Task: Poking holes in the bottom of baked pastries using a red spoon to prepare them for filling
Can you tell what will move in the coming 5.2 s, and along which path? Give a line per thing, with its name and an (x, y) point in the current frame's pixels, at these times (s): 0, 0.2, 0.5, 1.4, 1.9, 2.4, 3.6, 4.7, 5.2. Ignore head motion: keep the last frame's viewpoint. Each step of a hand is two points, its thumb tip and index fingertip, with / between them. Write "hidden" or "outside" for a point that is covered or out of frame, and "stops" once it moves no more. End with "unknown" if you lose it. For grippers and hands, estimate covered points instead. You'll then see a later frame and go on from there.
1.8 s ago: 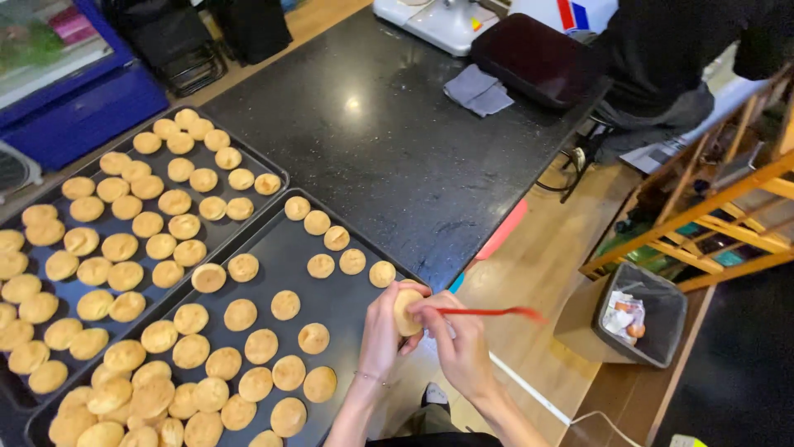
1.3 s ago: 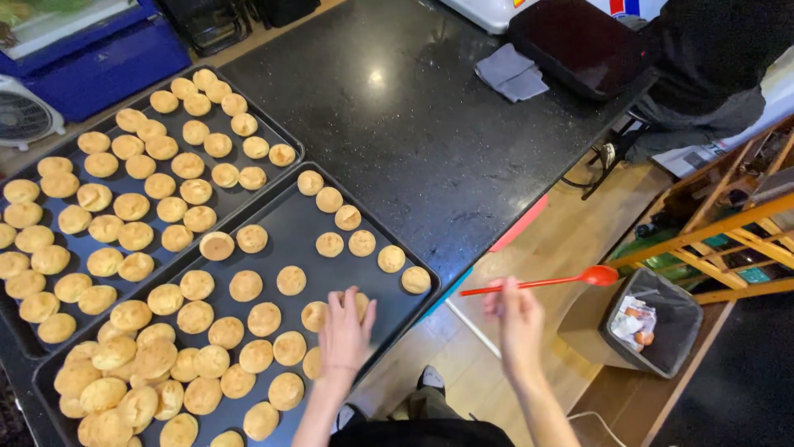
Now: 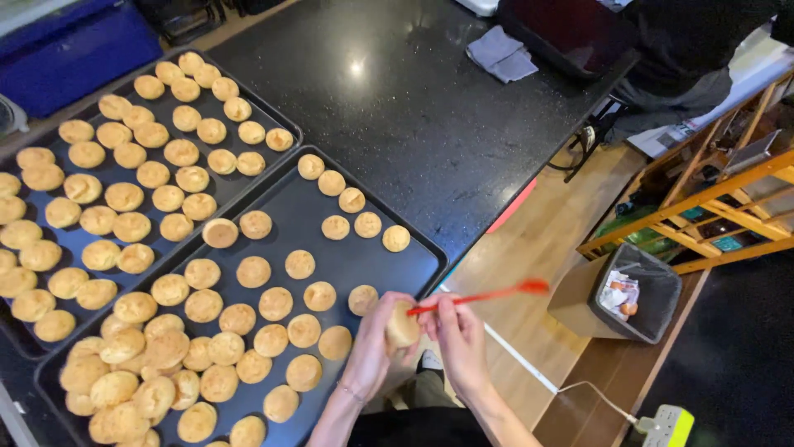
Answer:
red long-handled spoon: (481, 297) (473, 298) (507, 280) (510, 209) (480, 184) (607, 148) (510, 252) (511, 161) (464, 220)
round golden pastry: (402, 325) (395, 320) (349, 269) stops
round golden pastry: (396, 238) (396, 238) (396, 238) (446, 212) (444, 227) (403, 246) stops
round golden pastry: (367, 225) (367, 225) (367, 225) (367, 225) (367, 225) (371, 221) (438, 221) (393, 224) (393, 224)
round golden pastry: (352, 200) (352, 200) (352, 200) (352, 200) (352, 200) (352, 200) (352, 200) (382, 195) (398, 247)
left hand: (392, 295)/(416, 312) (408, 318)/(411, 309) (365, 273)/(347, 264) (431, 198)/(455, 203) (455, 227)/(446, 212) (387, 226)/(365, 210) (456, 224)/(445, 202) (369, 180)/(381, 180) (382, 227)/(409, 234)
right hand: (442, 300)/(419, 311) (430, 308)/(415, 321) (480, 275)/(459, 280) (465, 208)/(453, 213) (458, 211)/(451, 226) (564, 167)/(554, 170) (471, 222)/(457, 228) (473, 164)/(452, 179) (418, 234)/(405, 242)

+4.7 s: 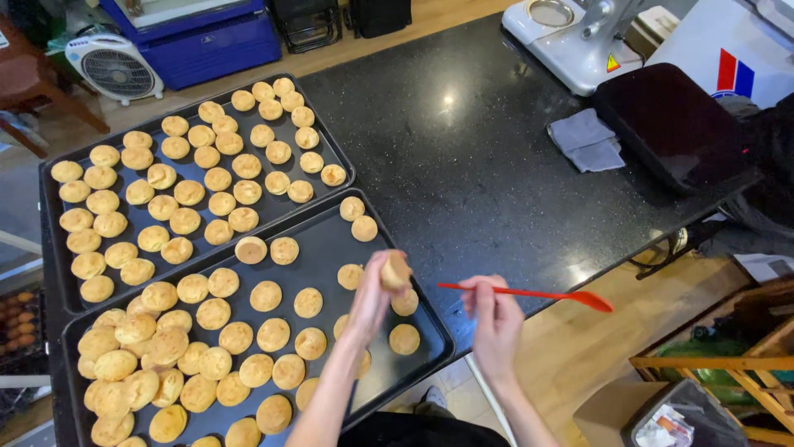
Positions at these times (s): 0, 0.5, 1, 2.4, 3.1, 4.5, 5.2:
red long-handled spoon: (527, 293) (453, 343) (490, 318) (483, 323) (499, 305) (402, 370) (483, 255)
round golden pastry: (395, 271) (383, 341) (412, 347) hidden (403, 337) stops
round golden pastry: (351, 277) (351, 277) (351, 277) (402, 332) (366, 280) stops
round golden pastry: (363, 228) (363, 228) (363, 228) (363, 228) (363, 228) (331, 352) (347, 265)
left hand: (384, 254)/(398, 255) (370, 318)/(396, 333) (417, 357)/(425, 334) (394, 301)/(419, 332) (386, 287)/(371, 276) (323, 330)/(351, 336) (364, 270)/(347, 255)
right hand: (484, 283)/(460, 289) (399, 342)/(386, 342) (449, 332)/(434, 349) (426, 323)/(409, 331) (478, 300)/(456, 306) (360, 353)/(339, 353) (458, 254)/(440, 263)

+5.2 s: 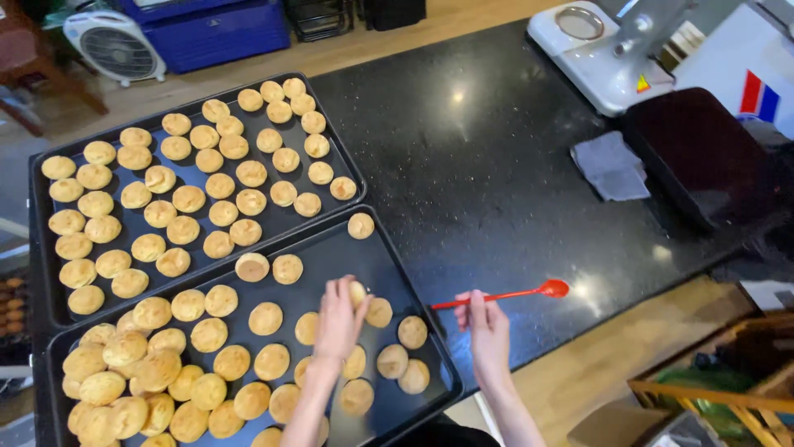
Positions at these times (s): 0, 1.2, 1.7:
red long-handled spoon: (502, 297) (386, 420) outside
round golden pastry: (361, 225) (302, 392) outside
left hand: (373, 300)/(356, 281) (282, 364)/(320, 380) outside
right hand: (476, 293)/(455, 301) (329, 407)/(309, 403) outside

